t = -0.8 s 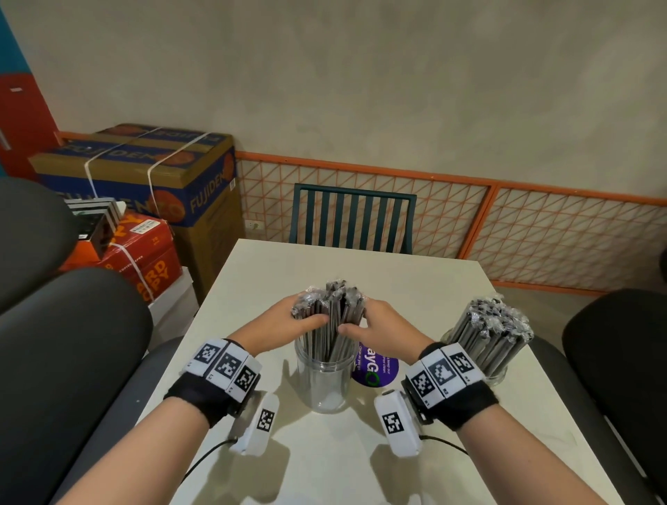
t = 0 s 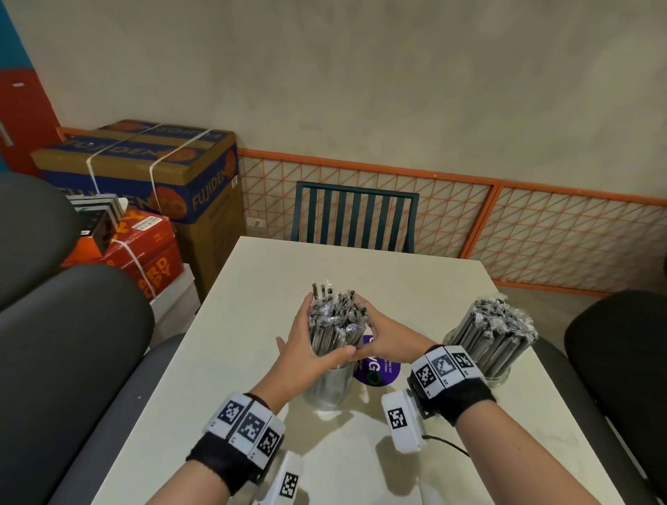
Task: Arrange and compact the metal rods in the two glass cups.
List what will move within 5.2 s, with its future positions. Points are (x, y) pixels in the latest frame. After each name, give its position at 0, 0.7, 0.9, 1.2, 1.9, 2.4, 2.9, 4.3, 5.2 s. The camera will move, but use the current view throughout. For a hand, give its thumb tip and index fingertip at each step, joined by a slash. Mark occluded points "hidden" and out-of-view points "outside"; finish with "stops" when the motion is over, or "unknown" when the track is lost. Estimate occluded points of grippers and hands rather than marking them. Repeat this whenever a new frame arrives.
bundle of plastic-wrapped metal rods: (335, 335) (332, 336) (334, 336) (334, 330) (335, 341) (340, 327) (341, 328) (338, 342) (339, 348)
left hand: (358, 346)/(312, 289) (342, 323)/(333, 290) (348, 336)/(333, 293) (347, 322)/(337, 293) (347, 346)/(346, 308) (350, 315)/(352, 287) (342, 324)/(354, 297) (350, 347)/(342, 297) (345, 358)/(332, 306)
right hand: (336, 358)/(344, 291) (339, 349)/(340, 302) (330, 354)/(336, 307) (336, 333)/(334, 299) (333, 360)/(342, 311) (344, 323)/(343, 302) (346, 336)/(341, 311) (332, 355)/(347, 309) (339, 369)/(357, 305)

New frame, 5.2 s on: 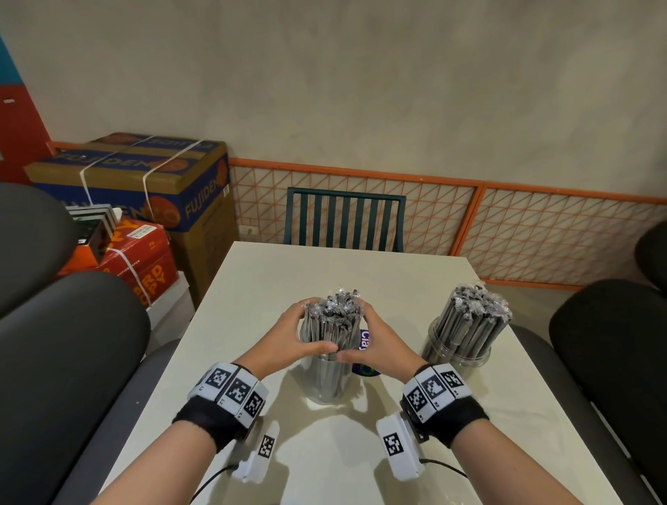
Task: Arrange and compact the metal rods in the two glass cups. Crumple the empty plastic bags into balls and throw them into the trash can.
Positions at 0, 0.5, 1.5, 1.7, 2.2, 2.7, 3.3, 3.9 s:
clear empty plastic bag: hidden hidden outside outside outside outside (535, 482) (593, 426)
left hand: (337, 343)/(323, 297) (332, 334)/(325, 304) (419, 500)/(403, 490) (443, 491)/(438, 499) (446, 480)/(461, 477) (485, 500)/(477, 472) (492, 482)/(492, 455) (551, 416)/(539, 396)
right hand: (332, 354)/(347, 296) (329, 343)/(337, 308) (557, 499)/(588, 471) outside/(583, 498) (599, 498)/(599, 492) (633, 447)/(622, 451) (587, 467)/(580, 447) (623, 425)/(547, 411)

